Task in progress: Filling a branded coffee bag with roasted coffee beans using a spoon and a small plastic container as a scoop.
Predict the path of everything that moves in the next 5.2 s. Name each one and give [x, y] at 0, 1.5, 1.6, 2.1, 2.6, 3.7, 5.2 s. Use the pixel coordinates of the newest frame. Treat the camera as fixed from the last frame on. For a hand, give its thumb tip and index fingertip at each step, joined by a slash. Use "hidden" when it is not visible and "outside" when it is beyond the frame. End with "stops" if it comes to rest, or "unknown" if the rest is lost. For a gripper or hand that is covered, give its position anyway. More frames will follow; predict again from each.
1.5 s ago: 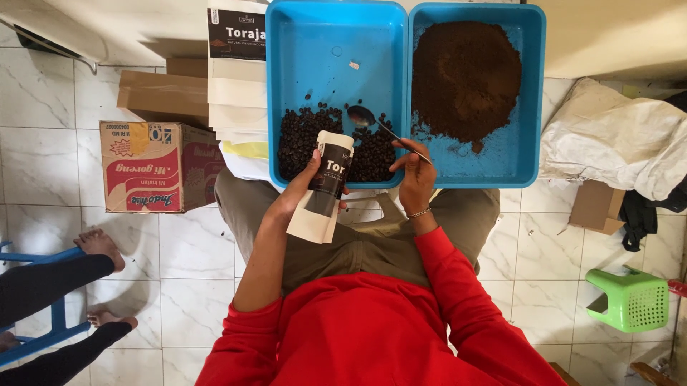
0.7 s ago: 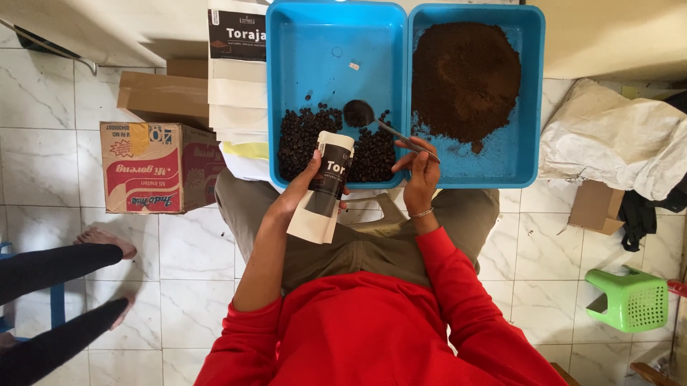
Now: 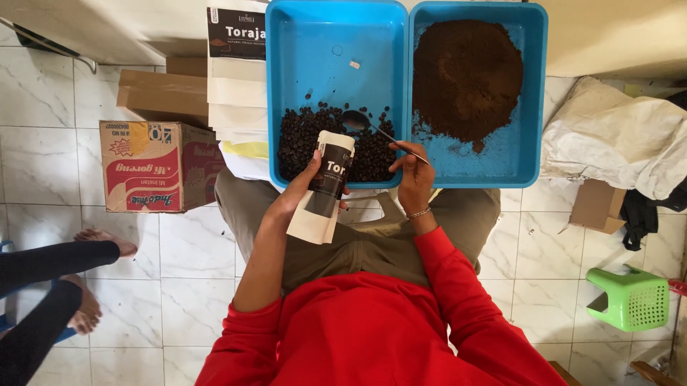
long metal spoon: [384, 135] [380, 138] [382, 150] [390, 130] [389, 132] [391, 136] [396, 124]
right hand: [414, 153]/[397, 143] [414, 152]/[398, 144] [412, 153]/[395, 148] [429, 152]/[412, 138] [419, 151]/[405, 139] [436, 152]/[418, 141] [447, 128]/[430, 129]

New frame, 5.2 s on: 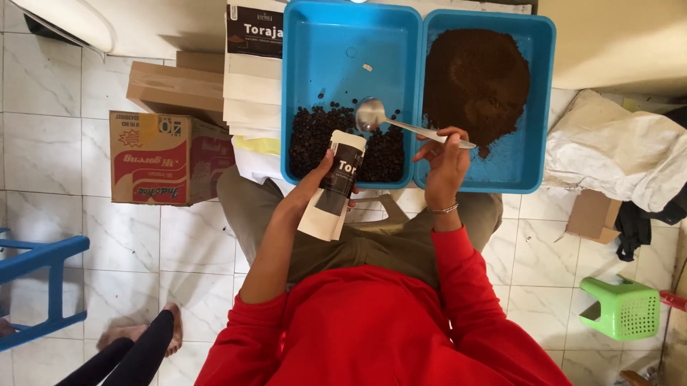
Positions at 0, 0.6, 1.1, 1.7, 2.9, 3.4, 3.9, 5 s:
black and cream Toraja coffee bag: [336, 183] [336, 186] [332, 188] [346, 198] [236, 211] [268, 228] [297, 221] [305, 228]
long metal spoon: [410, 128] [414, 122] [404, 120] [404, 152] [402, 154] [399, 154] [399, 150] [396, 147]
left hand: [330, 147]/[351, 174] [330, 153]/[351, 167] [338, 189]/[348, 169] [364, 217]/[341, 163] [277, 206]/[244, 180] [327, 231]/[280, 178] [342, 228]/[298, 182] [330, 242]/[289, 188]
right hand: [461, 134]/[443, 134] [452, 148]/[437, 141] [438, 136]/[420, 130] [440, 165]/[420, 161] [435, 164]/[415, 161] [432, 165]/[415, 162] [430, 164]/[412, 159] [424, 152]/[421, 152]

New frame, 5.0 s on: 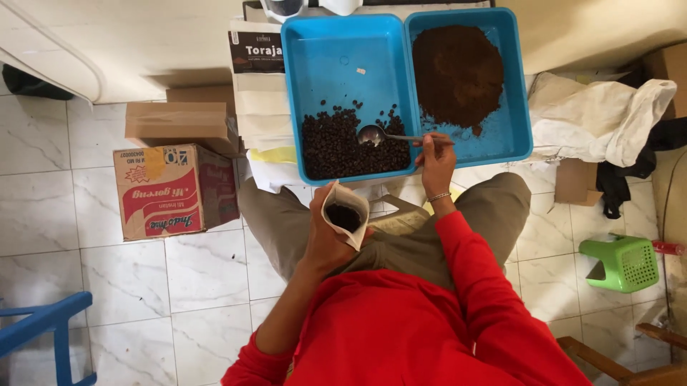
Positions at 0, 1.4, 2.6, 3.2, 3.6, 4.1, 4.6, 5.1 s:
black and cream Toraja coffee bag: [345, 216] [337, 186] stops
long metal spoon: [401, 137] [386, 119] [414, 87] [416, 110] [423, 114] [429, 135] [409, 148] [402, 153]
left hand: [368, 226]/[325, 179] [339, 181]/[327, 162] [348, 186]/[325, 164] [346, 185]/[322, 162] [347, 185]/[320, 161] [348, 184]/[323, 160] stops
right hand: [428, 135]/[425, 137] [406, 109]/[394, 113] [428, 82]/[416, 89] [421, 92]/[417, 107] [434, 100]/[424, 111] [444, 127]/[431, 134] [429, 139]/[417, 146] [422, 143]/[412, 150]

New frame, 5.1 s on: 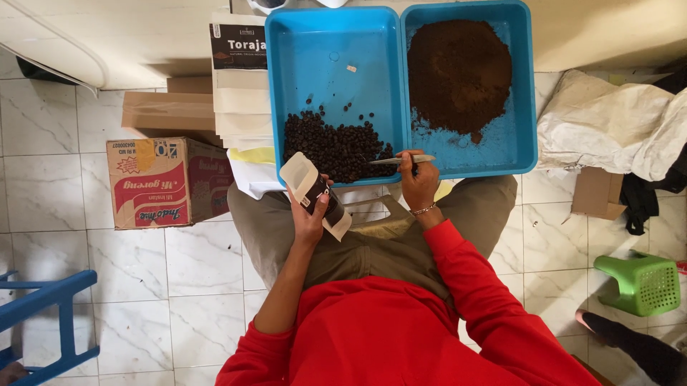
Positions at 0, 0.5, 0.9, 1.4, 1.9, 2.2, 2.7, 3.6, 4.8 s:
black and cream Toraja coffee bag: [315, 194] [315, 194] [314, 193] [314, 193] [315, 193] [314, 192] [314, 193] [314, 192] [334, 179]
long metal spoon: [386, 161] [388, 158] [391, 154] [392, 150] [392, 146] [395, 144] [397, 141] [403, 135] [384, 147]
left hand: [325, 193]/[303, 166] [325, 194]/[303, 166] [326, 193]/[302, 166] [325, 192]/[303, 167] [325, 191]/[302, 166] [325, 191]/[301, 165] [323, 191]/[300, 165] [324, 191]/[295, 164] [354, 182]/[328, 146]
right hand: [407, 152]/[398, 158] [407, 146]/[402, 145] [414, 145]/[408, 145] [415, 146]/[407, 149] [418, 148]/[409, 148] [421, 148]/[412, 146] [426, 147]/[416, 144] [434, 144]/[426, 140] [416, 150]/[406, 150]

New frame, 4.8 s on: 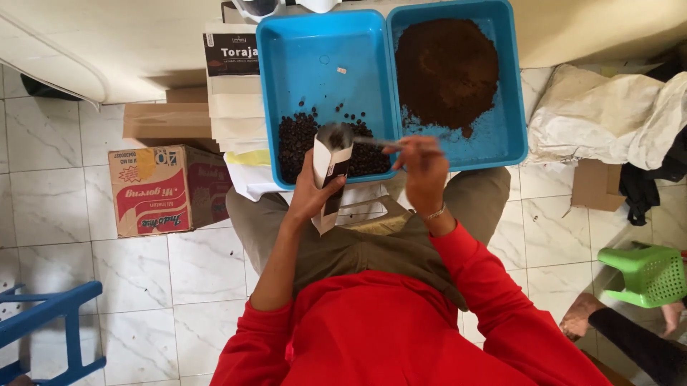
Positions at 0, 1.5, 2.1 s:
long metal spoon: [378, 143] [394, 140] [380, 127]
left hand: [350, 179]/[325, 145] [327, 171]/[316, 143] [334, 175]/[325, 147]
right hand: [409, 144]/[400, 145] [425, 146]/[414, 142] [416, 139]/[405, 129]

